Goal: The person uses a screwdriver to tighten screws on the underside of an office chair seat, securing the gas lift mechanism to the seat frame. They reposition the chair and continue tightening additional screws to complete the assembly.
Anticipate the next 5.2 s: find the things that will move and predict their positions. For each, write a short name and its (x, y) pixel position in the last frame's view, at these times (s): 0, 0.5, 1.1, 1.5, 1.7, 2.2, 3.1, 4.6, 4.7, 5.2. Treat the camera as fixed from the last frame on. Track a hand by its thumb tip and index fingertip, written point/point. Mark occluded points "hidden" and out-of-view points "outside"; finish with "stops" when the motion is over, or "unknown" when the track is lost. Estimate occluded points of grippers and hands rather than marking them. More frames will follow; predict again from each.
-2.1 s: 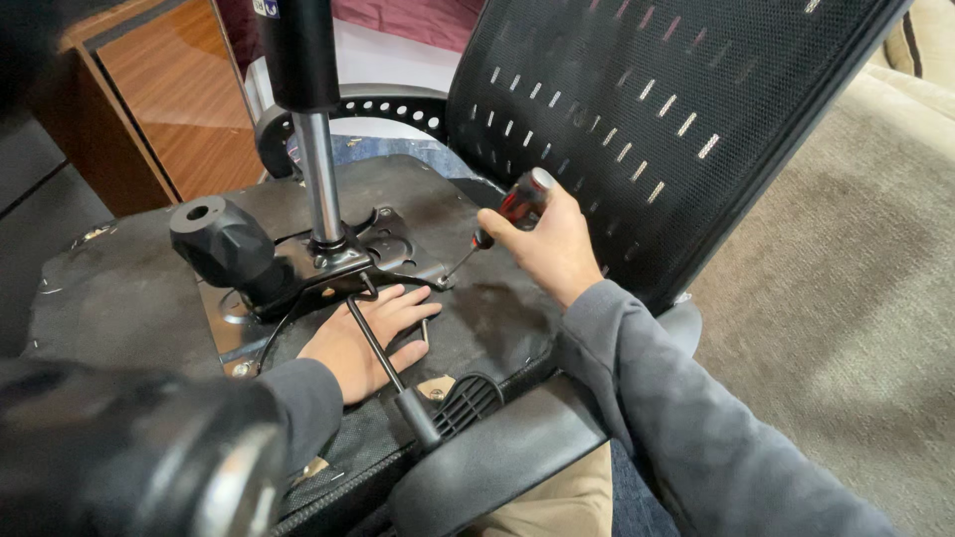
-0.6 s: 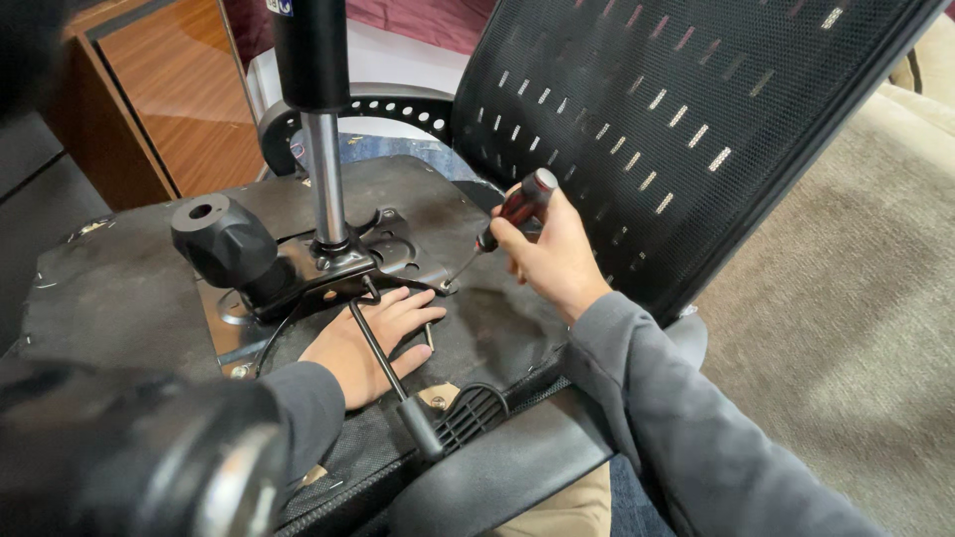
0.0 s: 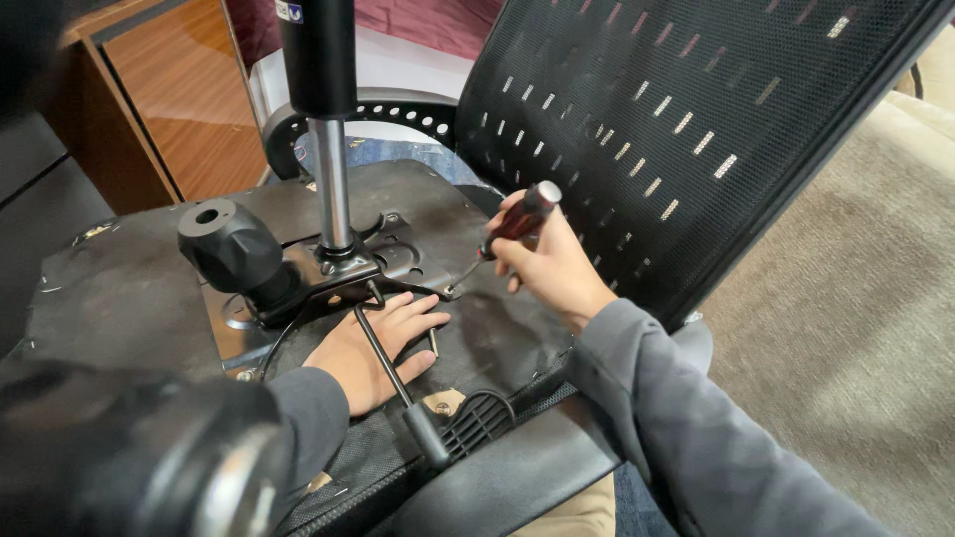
red and black screwdriver: (516, 224) (527, 224) (526, 230) (532, 224) (537, 224) (538, 231) (545, 224) (542, 221) (540, 213) (517, 216)
right hand: (490, 240)/(505, 210) (498, 234)/(517, 229) (497, 238)/(516, 223) (513, 238)/(545, 209) (521, 234)/(542, 205) (507, 238)/(534, 238) (534, 234)/(538, 212) (509, 224)/(532, 206) (527, 227)/(532, 206) (503, 235)/(535, 211)

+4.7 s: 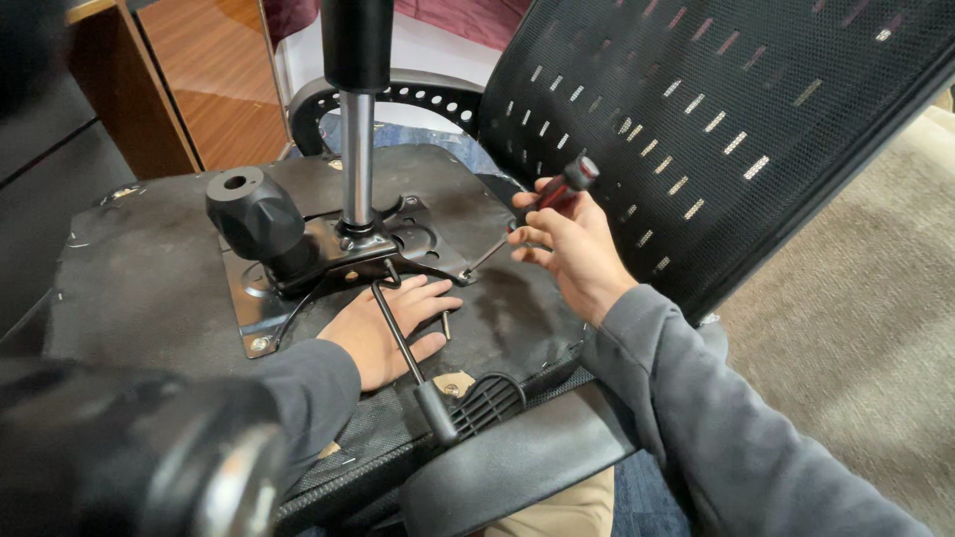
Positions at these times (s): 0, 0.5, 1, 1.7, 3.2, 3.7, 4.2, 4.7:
red and black screwdriver: (549, 200) (527, 202) (532, 210) (543, 216) (563, 212) (561, 208) (556, 211) (571, 216)
right hand: (536, 214)/(542, 193) (512, 220)/(544, 198) (537, 227)/(528, 191) (529, 222)/(540, 192) (541, 221)/(556, 205) (546, 219)/(557, 201) (526, 219)/(553, 222) (546, 216)/(560, 223)

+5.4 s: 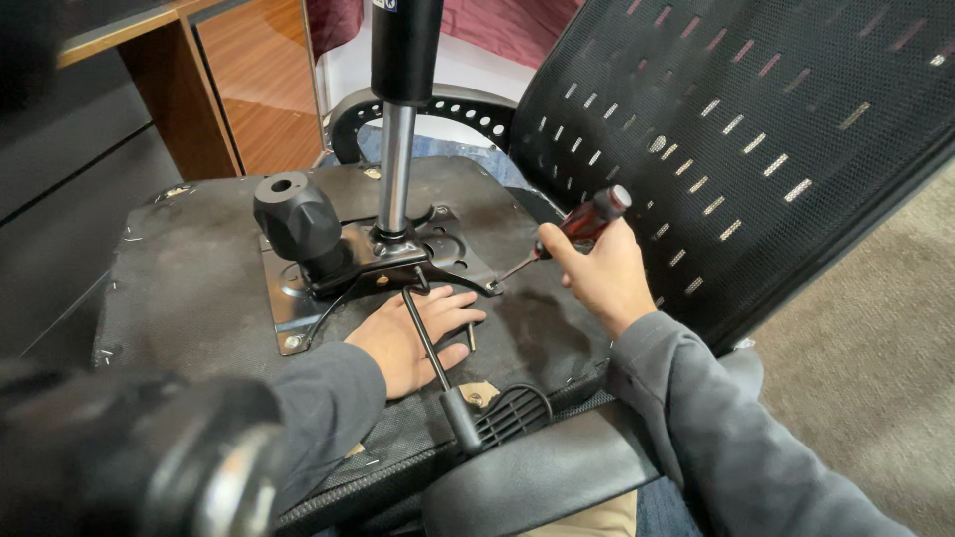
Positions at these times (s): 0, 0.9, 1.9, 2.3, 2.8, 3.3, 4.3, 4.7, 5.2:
red and black screwdriver: (575, 228) (574, 221) (555, 218) (575, 219) (581, 218) (585, 224) (579, 219) stops
right hand: (545, 235)/(567, 233) (552, 234)/(563, 213) (534, 243)/(552, 219) (552, 227)/(575, 213) (559, 224)/(575, 213) (559, 219)/(572, 221) (558, 225)/(567, 214) (549, 222)/(567, 212) (555, 222)/(577, 208)

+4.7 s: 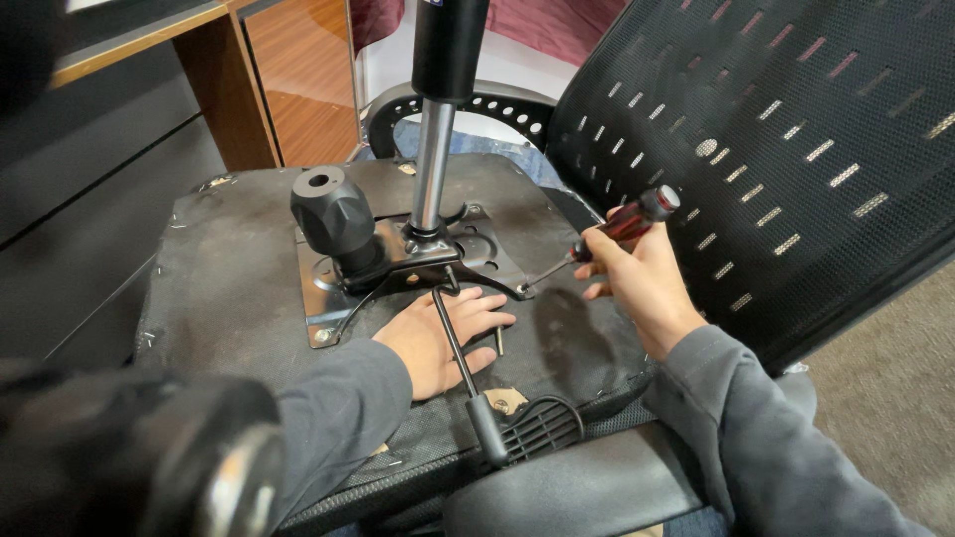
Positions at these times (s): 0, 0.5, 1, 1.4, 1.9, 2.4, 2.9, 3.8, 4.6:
right hand: (589, 231)/(607, 221) (595, 232)/(618, 218) (567, 233)/(577, 232) (576, 241)/(585, 250) (592, 236)/(600, 211) (598, 230)/(602, 237) (583, 245)/(596, 224) (595, 237)/(621, 220) (593, 234)/(620, 219)

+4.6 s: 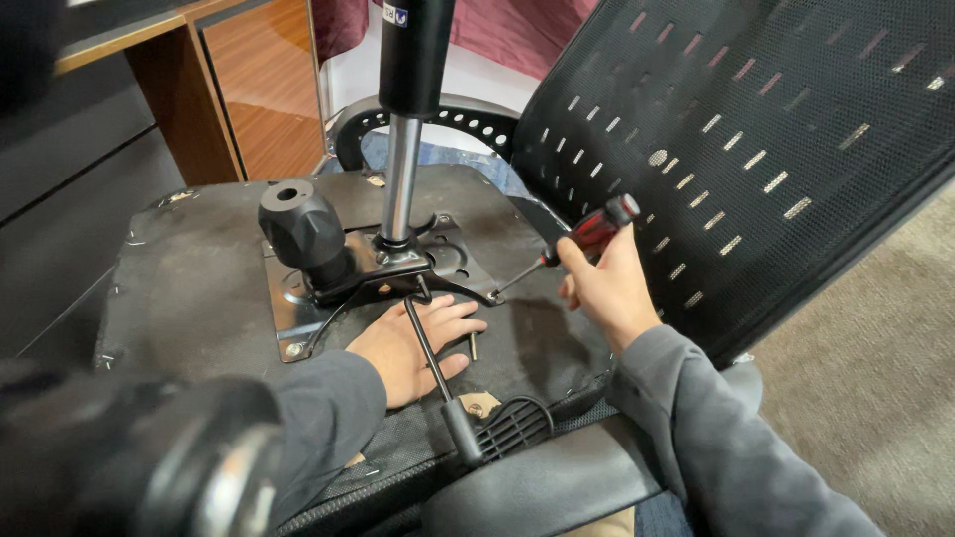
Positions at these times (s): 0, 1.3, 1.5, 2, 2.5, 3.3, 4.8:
red and black screwdriver: (583, 236) (568, 244) (568, 234) (571, 246) (575, 235) (558, 240) (557, 234)
right hand: (561, 241)/(587, 226) (541, 251)/(557, 256) (546, 249)/(571, 217) (541, 250)/(564, 250) (563, 244)/(583, 233) (530, 252)/(556, 235) (539, 248)/(557, 226)

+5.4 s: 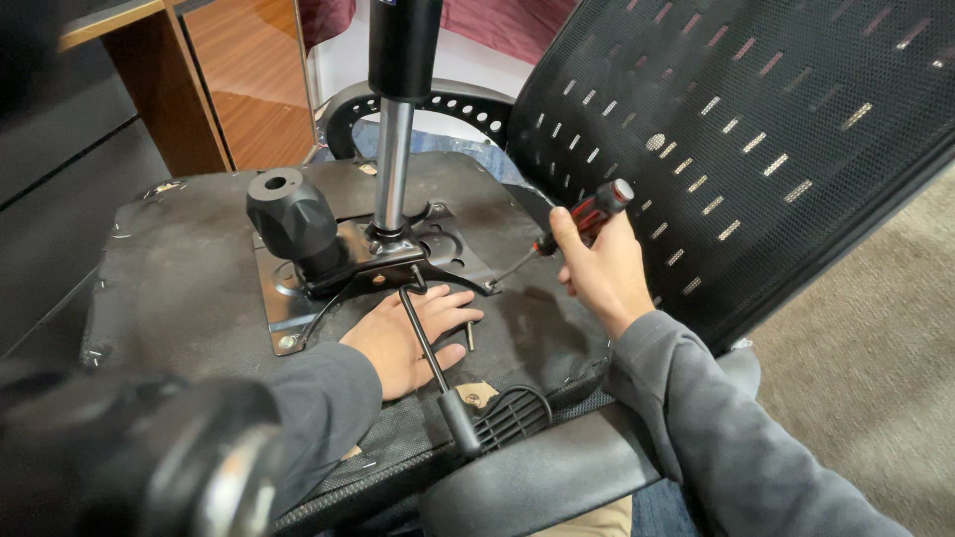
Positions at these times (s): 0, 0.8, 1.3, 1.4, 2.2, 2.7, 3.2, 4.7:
red and black screwdriver: (579, 222) (592, 221) (590, 202) (546, 227) (481, 295) (584, 252) (605, 187) (506, 321)
black mesh office chair: (494, 228) (494, 228) (494, 228) (494, 228) (499, 220) (460, 215) (447, 208) (441, 223)
long metal bolt: (470, 336) (470, 336) (470, 336) (470, 336) (405, 332) (377, 307) (309, 235) (357, 314)
left hand: (458, 355)/(476, 313) (458, 351)/(476, 310) (459, 354)/(477, 321) (456, 357)/(480, 314) (402, 323)/(398, 328) (370, 302)/(366, 302) (297, 233)/(310, 216) (347, 298)/(357, 277)
right hand: (557, 215)/(577, 226) (569, 211)/(590, 224) (568, 208)/(596, 193) (526, 246)/(543, 210) (494, 319)/(482, 284) (588, 271)/(573, 235) (593, 195)/(594, 157) (469, 336)/(490, 300)

